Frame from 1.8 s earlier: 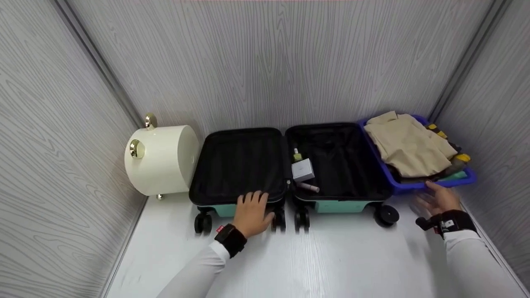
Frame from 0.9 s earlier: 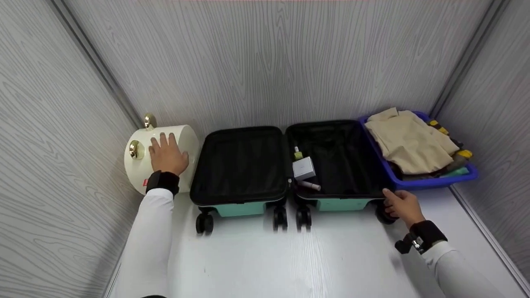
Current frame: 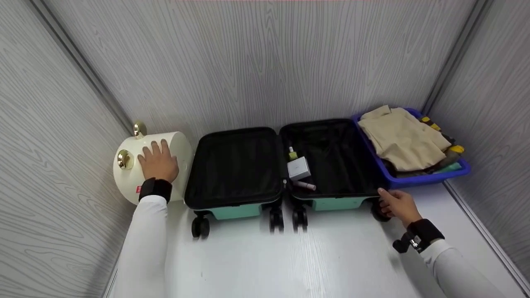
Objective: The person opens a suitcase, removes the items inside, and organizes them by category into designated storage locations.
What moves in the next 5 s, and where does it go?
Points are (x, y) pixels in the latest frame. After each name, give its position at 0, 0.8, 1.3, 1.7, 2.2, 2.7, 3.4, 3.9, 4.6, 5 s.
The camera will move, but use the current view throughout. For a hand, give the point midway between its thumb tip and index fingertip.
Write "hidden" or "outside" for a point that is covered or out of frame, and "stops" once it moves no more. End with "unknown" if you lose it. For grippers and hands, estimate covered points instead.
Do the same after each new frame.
cream cosmetic organizer with drawers and gold ears: (152, 166) (145, 191) (142, 209) (139, 223) (139, 227) (138, 241) (136, 264) (164, 266) (206, 254) (206, 255)
left hand: (166, 144) (158, 168) (158, 186) (154, 199) (158, 194) (156, 207) (157, 229) (188, 235) (238, 227) (181, 210)
right hand: (374, 189) (374, 189) (374, 190) (374, 189) (374, 189) (374, 190) (374, 189) (375, 188) (374, 189) (319, 202)

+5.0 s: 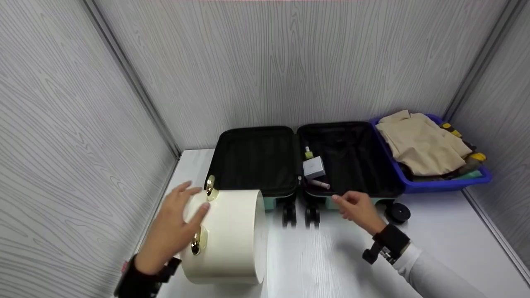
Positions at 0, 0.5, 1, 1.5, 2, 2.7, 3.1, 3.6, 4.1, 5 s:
cream cosmetic organizer with drawers and gold ears: (224, 236) (224, 235) (233, 238) (265, 248) (328, 249) (386, 241) (399, 235) (401, 234) (405, 235) (409, 236)
left hand: (204, 193) (195, 194) (207, 197) (234, 212) (284, 219) (339, 209) (352, 206) (355, 215) (347, 218) (332, 217)
right hand: (332, 199) (260, 206) (250, 204) (285, 221) (337, 216) (377, 195) (389, 190) (392, 189) (399, 190) (403, 190)

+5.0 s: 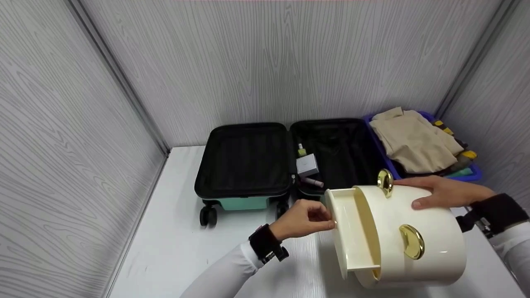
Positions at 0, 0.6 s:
left hand: (328, 217) (325, 160)

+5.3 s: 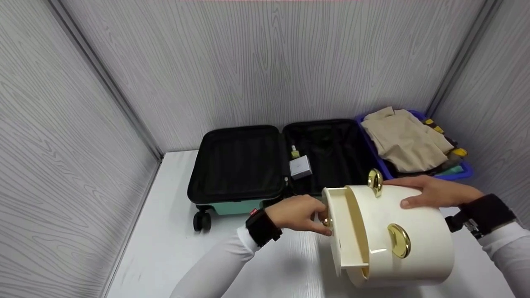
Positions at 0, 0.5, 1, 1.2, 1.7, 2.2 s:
left hand: (323, 225) (347, 224) (342, 233) (343, 235) (329, 238) (315, 239)

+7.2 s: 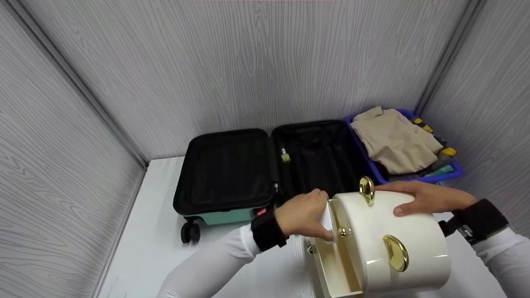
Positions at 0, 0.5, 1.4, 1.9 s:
small pale gray box: (328, 220) (335, 237) (332, 240) (331, 242)
left hand: (325, 219) (333, 237) (326, 231) (311, 248)

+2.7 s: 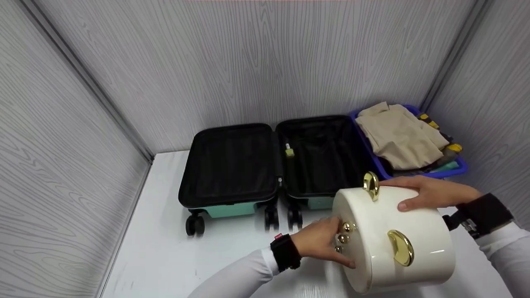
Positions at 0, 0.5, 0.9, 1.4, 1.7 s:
left hand: (343, 244) (336, 249) (327, 250) (307, 254) (305, 232)

